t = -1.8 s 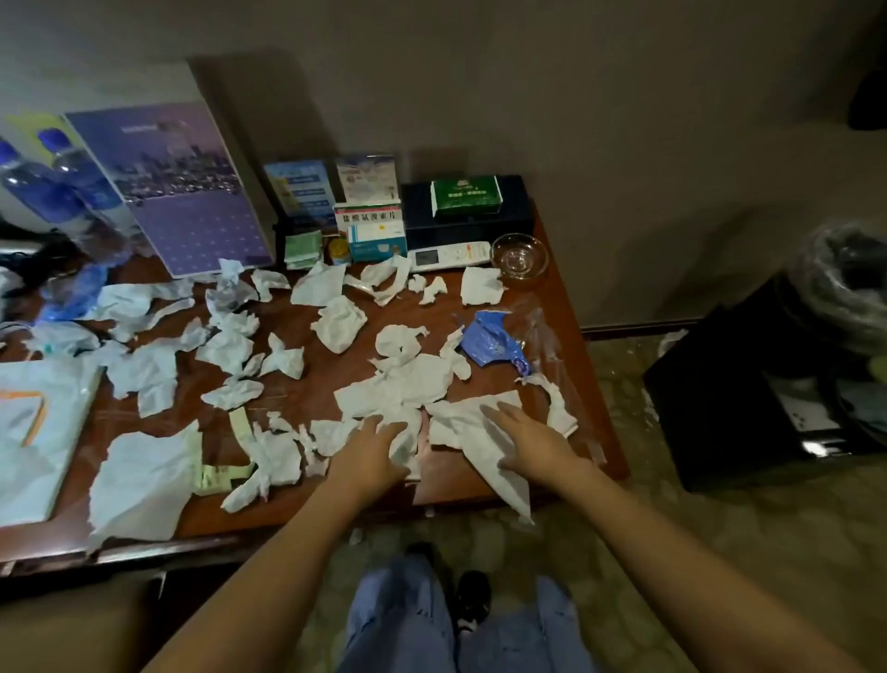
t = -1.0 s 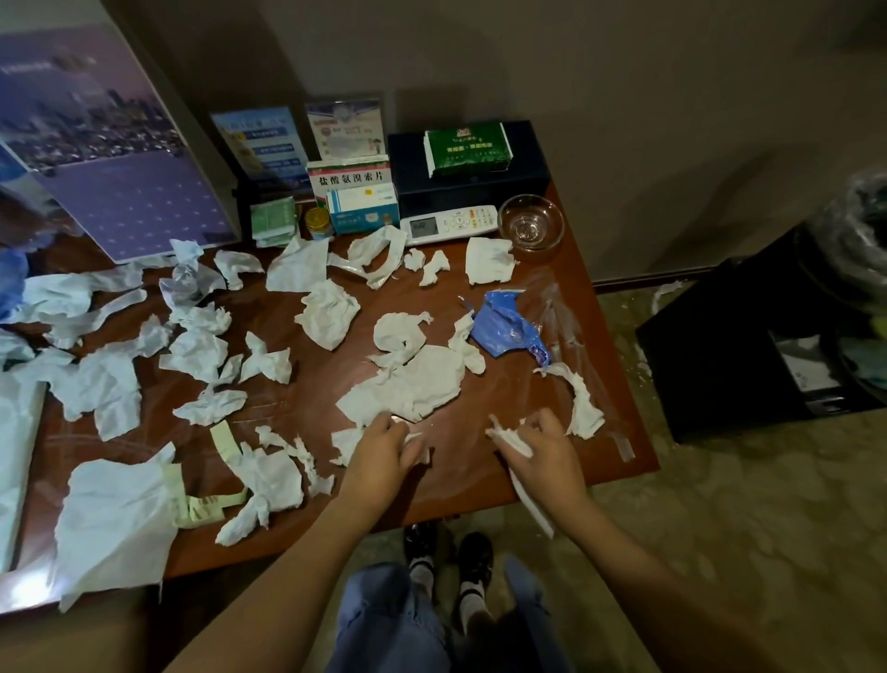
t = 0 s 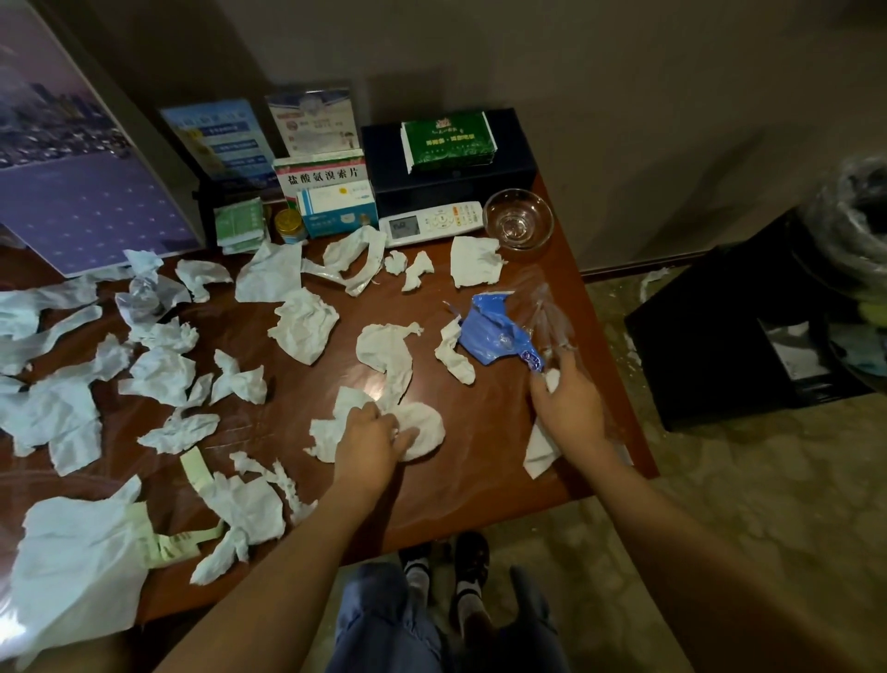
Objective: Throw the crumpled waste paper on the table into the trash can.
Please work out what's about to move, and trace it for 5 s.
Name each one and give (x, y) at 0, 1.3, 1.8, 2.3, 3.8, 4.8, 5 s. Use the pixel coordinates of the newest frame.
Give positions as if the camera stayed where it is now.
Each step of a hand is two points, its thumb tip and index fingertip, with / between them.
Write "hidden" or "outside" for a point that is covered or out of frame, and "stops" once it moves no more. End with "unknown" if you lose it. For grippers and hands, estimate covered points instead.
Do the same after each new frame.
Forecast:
long white tissue sheet: (543, 441) (563, 455) (713, 456) outside outside outside outside
wide crumpled white tissue: (402, 426) (340, 360) (575, 364) outside outside outside outside
blue plastic wrapper: (495, 332) (531, 424) (663, 436) outside outside (873, 235) (873, 235)
left hand: (411, 422)/(394, 430) (355, 357)/(351, 358) (558, 317)/(568, 305) outside outside outside outside
right hand: (533, 370)/(555, 344) (553, 369)/(563, 395) (706, 376)/(712, 363) outside outside outside outside

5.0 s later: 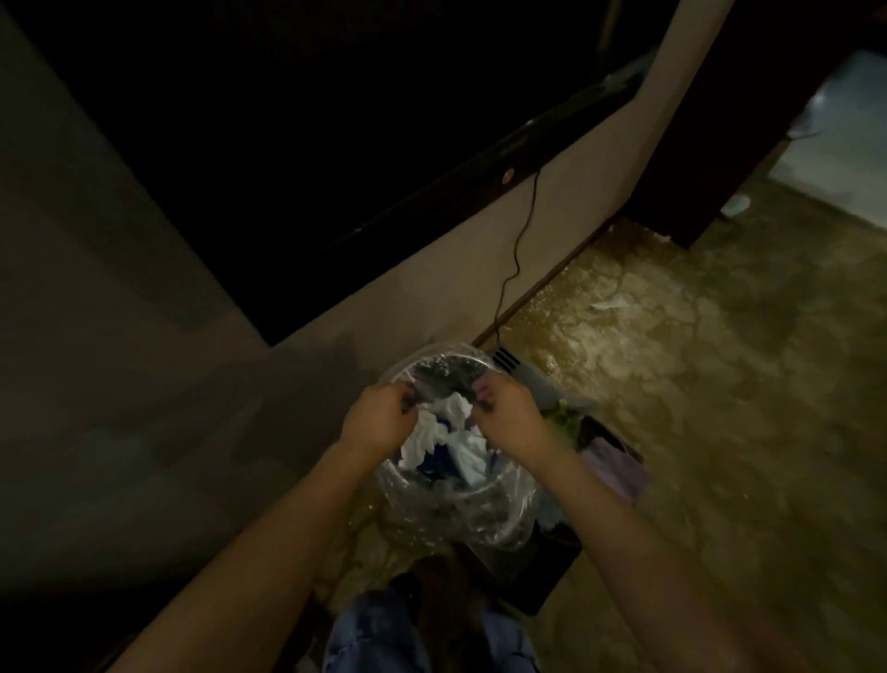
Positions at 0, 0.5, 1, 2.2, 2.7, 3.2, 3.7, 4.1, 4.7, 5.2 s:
left hand: (416, 403)/(413, 402) (240, 668)/(228, 636) unknown
right hand: (475, 404)/(473, 389) (323, 598)/(311, 565) outside outside outside outside outside outside outside outside

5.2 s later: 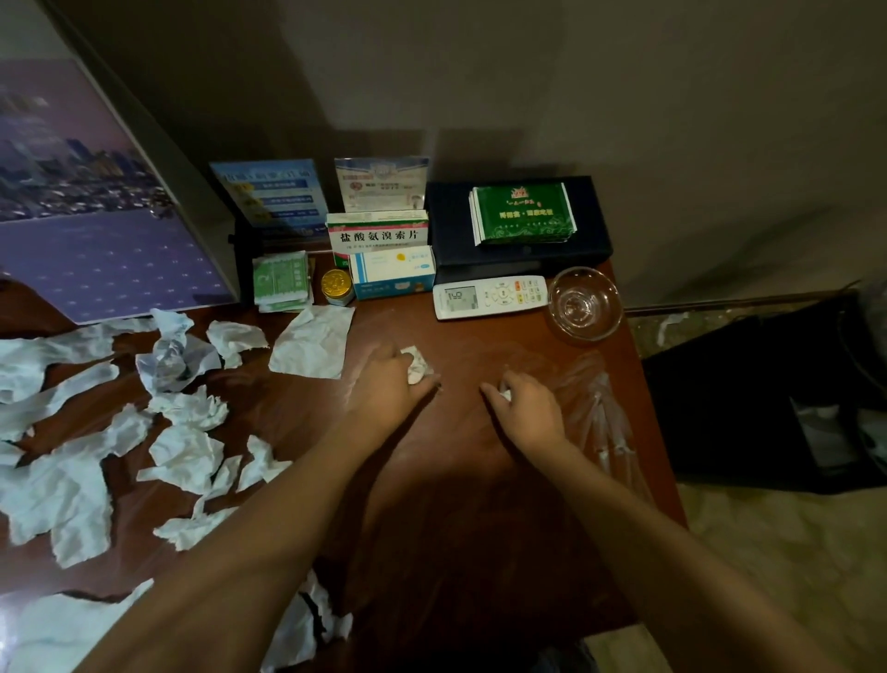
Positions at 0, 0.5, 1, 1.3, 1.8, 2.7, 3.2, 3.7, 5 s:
small white tissue scrap: (504, 394) (627, 414) outside outside outside hidden hidden hidden hidden
looped white tissue strip: (414, 365) (529, 387) outside outside outside hidden hidden hidden hidden
left hand: (436, 369)/(411, 366) (539, 387)/(525, 365) outside outside outside outside outside outside outside
right hand: (485, 381)/(501, 392) (624, 417)/(639, 422) outside outside outside outside outside outside outside

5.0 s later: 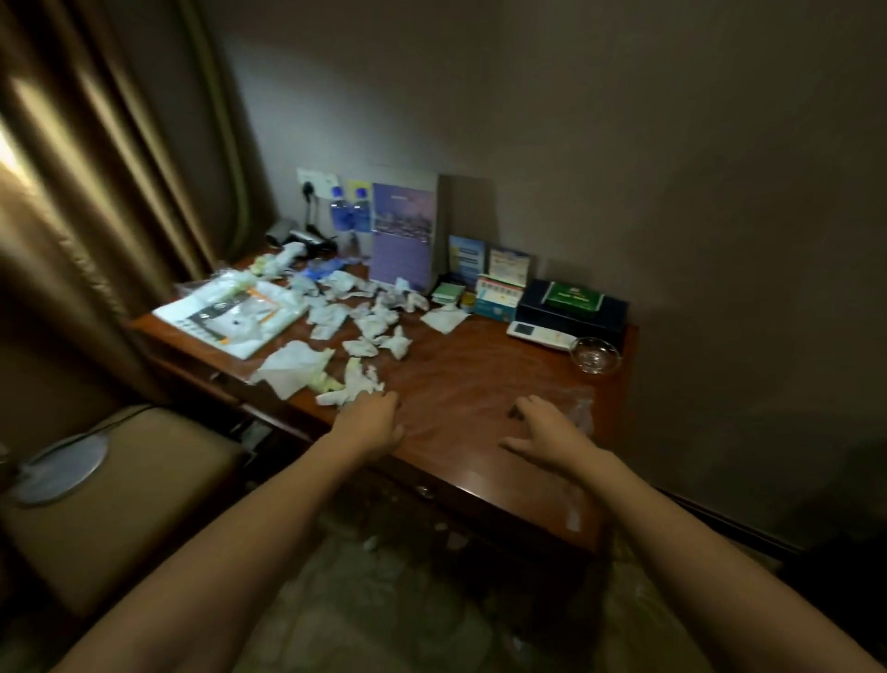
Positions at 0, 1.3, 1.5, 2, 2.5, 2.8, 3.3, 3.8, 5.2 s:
large flat white tissue: (292, 368) (292, 368) (296, 363) (299, 381) (322, 393) (327, 377) (307, 382) (284, 389) hidden
pale yellow paper strip: (326, 382) (326, 382) (326, 382) (326, 382) (345, 368) (330, 365) (319, 353) (314, 371) (506, 407)
crumpled white tissue with tail: (355, 383) (355, 383) (345, 386) (359, 386) (370, 387) (374, 382) (366, 352) (348, 363) (543, 482)
left hand: (404, 417)/(396, 402) (317, 363)/(297, 339) (329, 362)/(308, 336) (332, 375)/(310, 349) (328, 374)/(325, 375) (310, 361)/(319, 358) (320, 340)/(316, 343) (314, 379)/(313, 364) (508, 406)/(482, 410)
right hand: (496, 435)/(505, 408) (335, 396)/(373, 368) (331, 393)/(371, 364) (353, 387)/(371, 377) (375, 386)/(388, 376) (374, 385)/(383, 377) (355, 348)/(369, 341) (342, 360)/(354, 365) (532, 470)/(550, 468)

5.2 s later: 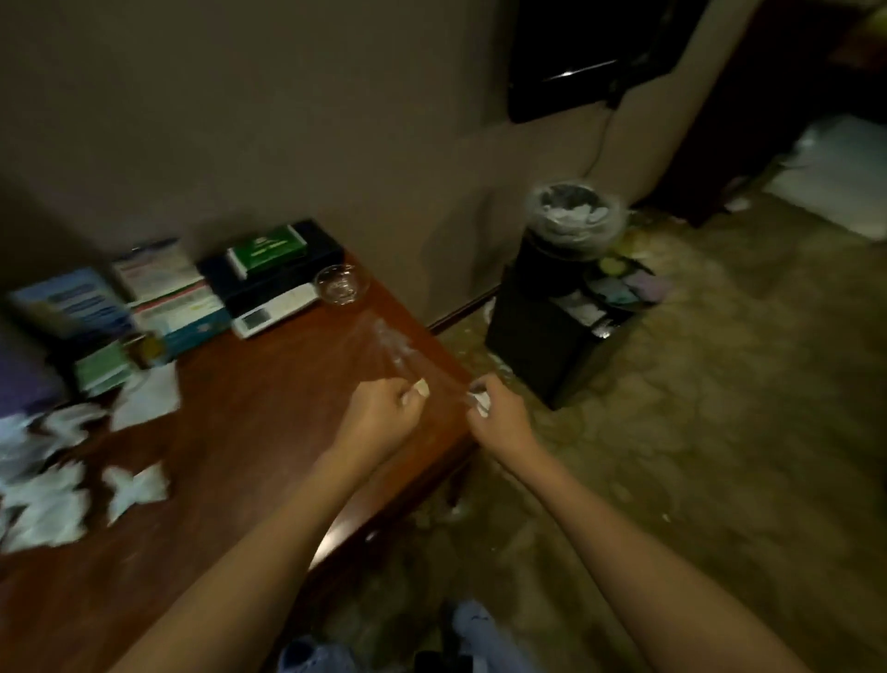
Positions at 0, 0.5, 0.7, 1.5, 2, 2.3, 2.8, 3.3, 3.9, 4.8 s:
pale yellow paper strip: (419, 389) (593, 332) (597, 293) (606, 199) (566, 187) (556, 186) (559, 199) (561, 210) (561, 210) hidden
crumpled white tissue with tail: (480, 402) (647, 346) (668, 312) (661, 210) (597, 190) (579, 194) hidden hidden hidden hidden
left hand: (413, 386)/(403, 415) (591, 318)/(603, 328) (615, 282)/(615, 295) (614, 189)/(614, 192) (571, 177)/(565, 184) (566, 179)/(561, 182) (568, 199)/(554, 201) (568, 179)/(560, 180) (564, 208)/(547, 203) (419, 577)/(380, 572)
right hand: (468, 405)/(469, 389) (632, 348)/(644, 340) (652, 313)/(667, 304) (648, 211)/(655, 211) (590, 192)/(588, 189) (572, 195)/(574, 192) (574, 188)/(576, 186) (588, 171)/(584, 170) (593, 198)/(578, 191) (443, 460)/(408, 450)

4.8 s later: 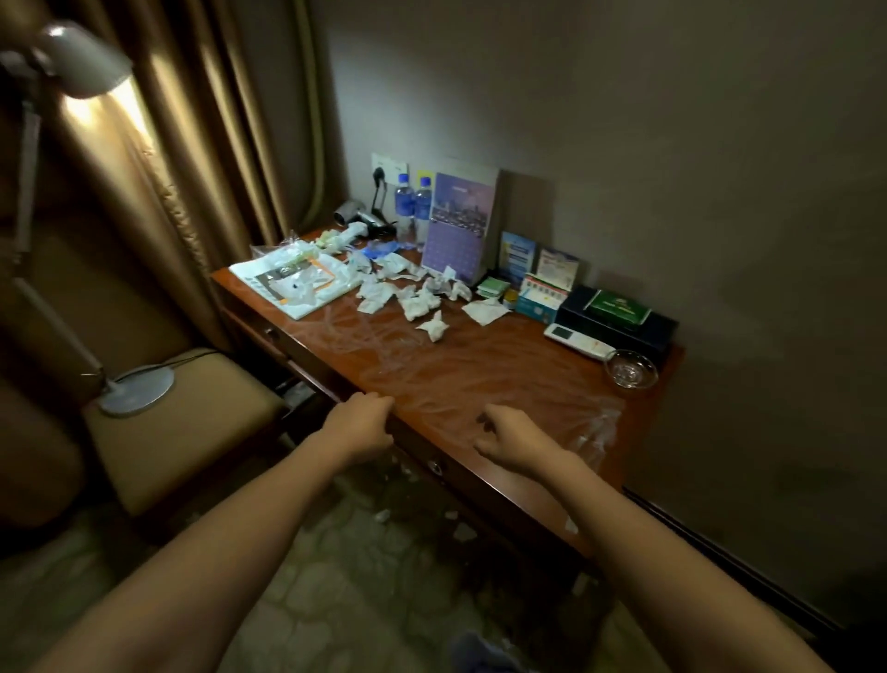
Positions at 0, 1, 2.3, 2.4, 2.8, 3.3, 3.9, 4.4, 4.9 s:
pointed crumpled white tissue: (434, 326) (434, 326) (424, 333) (434, 325) (453, 315) hidden hidden hidden hidden
flat square white tissue: (485, 311) (485, 311) (485, 311) (485, 311) (485, 310) (472, 332) hidden hidden hidden
crumpled printed paper: hidden (440, 284) (440, 284) (440, 284) (440, 284) (440, 284) (446, 282) (442, 301) (447, 312)
small folded tissue scrap: hidden (461, 290) (461, 290) (461, 290) (461, 290) (461, 290) (460, 291) (457, 313) (471, 315)
left hand: (392, 430)/(393, 410) (382, 320)/(393, 311) (411, 312)/(415, 314) (415, 307)/(418, 310) (420, 302)/(422, 305) (416, 307)/(435, 298) (437, 267)/(444, 263) (438, 291)/(441, 289) (441, 302)/(444, 299)
right hand: (474, 437)/(477, 417) (436, 322)/(441, 317) (431, 329)/(435, 331) (440, 321)/(443, 324) (459, 314)/(458, 315) (461, 321)/(470, 312) (447, 282)/(466, 282) (447, 304)/(456, 311) (465, 307)/(468, 307)

